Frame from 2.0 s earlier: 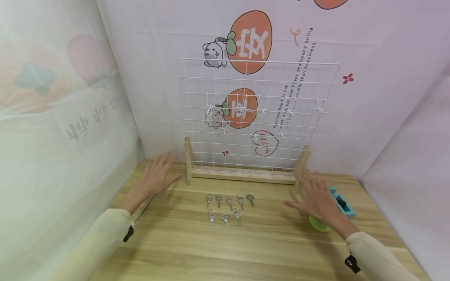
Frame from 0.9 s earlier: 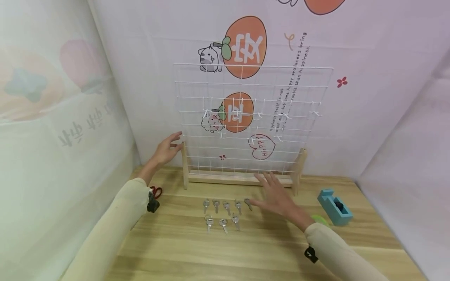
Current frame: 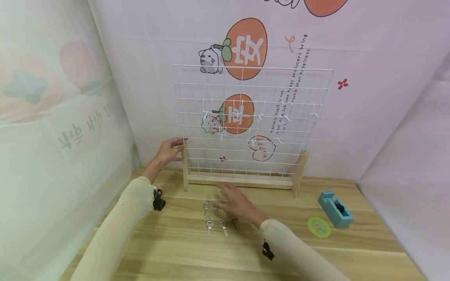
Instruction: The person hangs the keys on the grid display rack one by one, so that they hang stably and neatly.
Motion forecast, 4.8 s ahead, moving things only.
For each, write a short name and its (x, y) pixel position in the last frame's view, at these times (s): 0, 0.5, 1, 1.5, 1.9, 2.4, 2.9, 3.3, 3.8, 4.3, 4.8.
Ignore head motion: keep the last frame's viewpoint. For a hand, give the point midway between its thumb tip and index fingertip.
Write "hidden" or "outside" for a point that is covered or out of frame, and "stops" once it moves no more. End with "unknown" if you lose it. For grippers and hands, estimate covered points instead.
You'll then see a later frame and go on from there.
silver key with ring: (206, 208) (206, 208) (206, 208) (204, 207) (201, 209) (199, 203) (198, 181) (202, 157) (204, 131) (205, 130) (204, 126)
right hand: (220, 194) (212, 199) (209, 205) (207, 204) (205, 206) (203, 198) (202, 179) (207, 152) (209, 125) (210, 122) (214, 124)

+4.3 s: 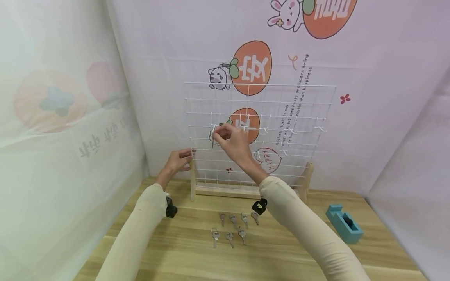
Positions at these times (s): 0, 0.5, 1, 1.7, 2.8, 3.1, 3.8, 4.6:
silver key with ring: (222, 219) (222, 219) (222, 219) (222, 219) (222, 219) (224, 217) (226, 208) (235, 181)
right hand: (218, 134) (222, 135) (230, 147) (233, 178) (227, 210) (226, 211) (229, 205) (240, 177)

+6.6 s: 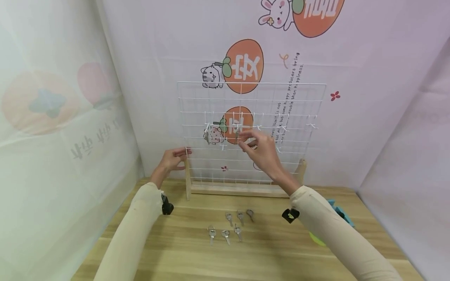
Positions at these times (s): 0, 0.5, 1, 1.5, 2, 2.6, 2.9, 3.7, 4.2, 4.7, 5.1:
silver key with ring: (229, 219) (229, 219) (229, 219) (229, 219) (229, 219) (229, 218) (230, 218) (229, 218) (230, 219) (229, 207) (230, 198)
right hand: (243, 139) (242, 162) (238, 191) (235, 205) (232, 212) (232, 215) (233, 215) (230, 216) (231, 213) (233, 203) (235, 192)

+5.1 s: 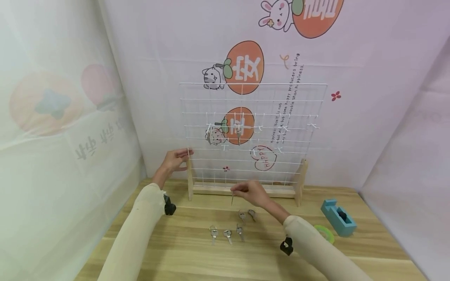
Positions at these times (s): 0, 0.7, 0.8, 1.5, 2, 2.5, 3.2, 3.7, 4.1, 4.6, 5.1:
silver key with ring: (232, 198) (245, 166) (249, 159) (261, 138) stops
right hand: (237, 192) (251, 160) (255, 153) (268, 130) (267, 131) (266, 142) (256, 177) (251, 198) (247, 207) stops

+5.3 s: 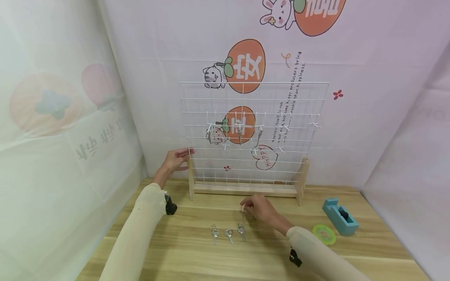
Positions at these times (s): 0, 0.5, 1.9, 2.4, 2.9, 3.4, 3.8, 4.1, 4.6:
silver key with ring: (243, 212) (249, 200) (285, 146) (290, 137) (288, 137) stops
right hand: (247, 206) (253, 196) (291, 143) (297, 130) (298, 130) (291, 145) (281, 165) (273, 180) (265, 195)

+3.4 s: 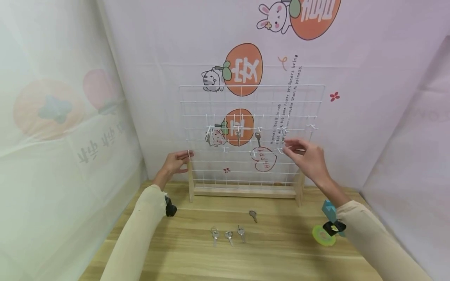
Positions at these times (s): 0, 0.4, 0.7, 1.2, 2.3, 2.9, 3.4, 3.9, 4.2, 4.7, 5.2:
silver key with ring: (253, 215) (253, 215) (253, 215) (253, 215) (252, 215) (250, 217) (250, 219) (250, 218) (252, 219) (259, 205) (271, 191)
right hand: (288, 146) (279, 166) (272, 181) (264, 196) (258, 212) (257, 215) (254, 216) (255, 217) (257, 212) (265, 199) (278, 184)

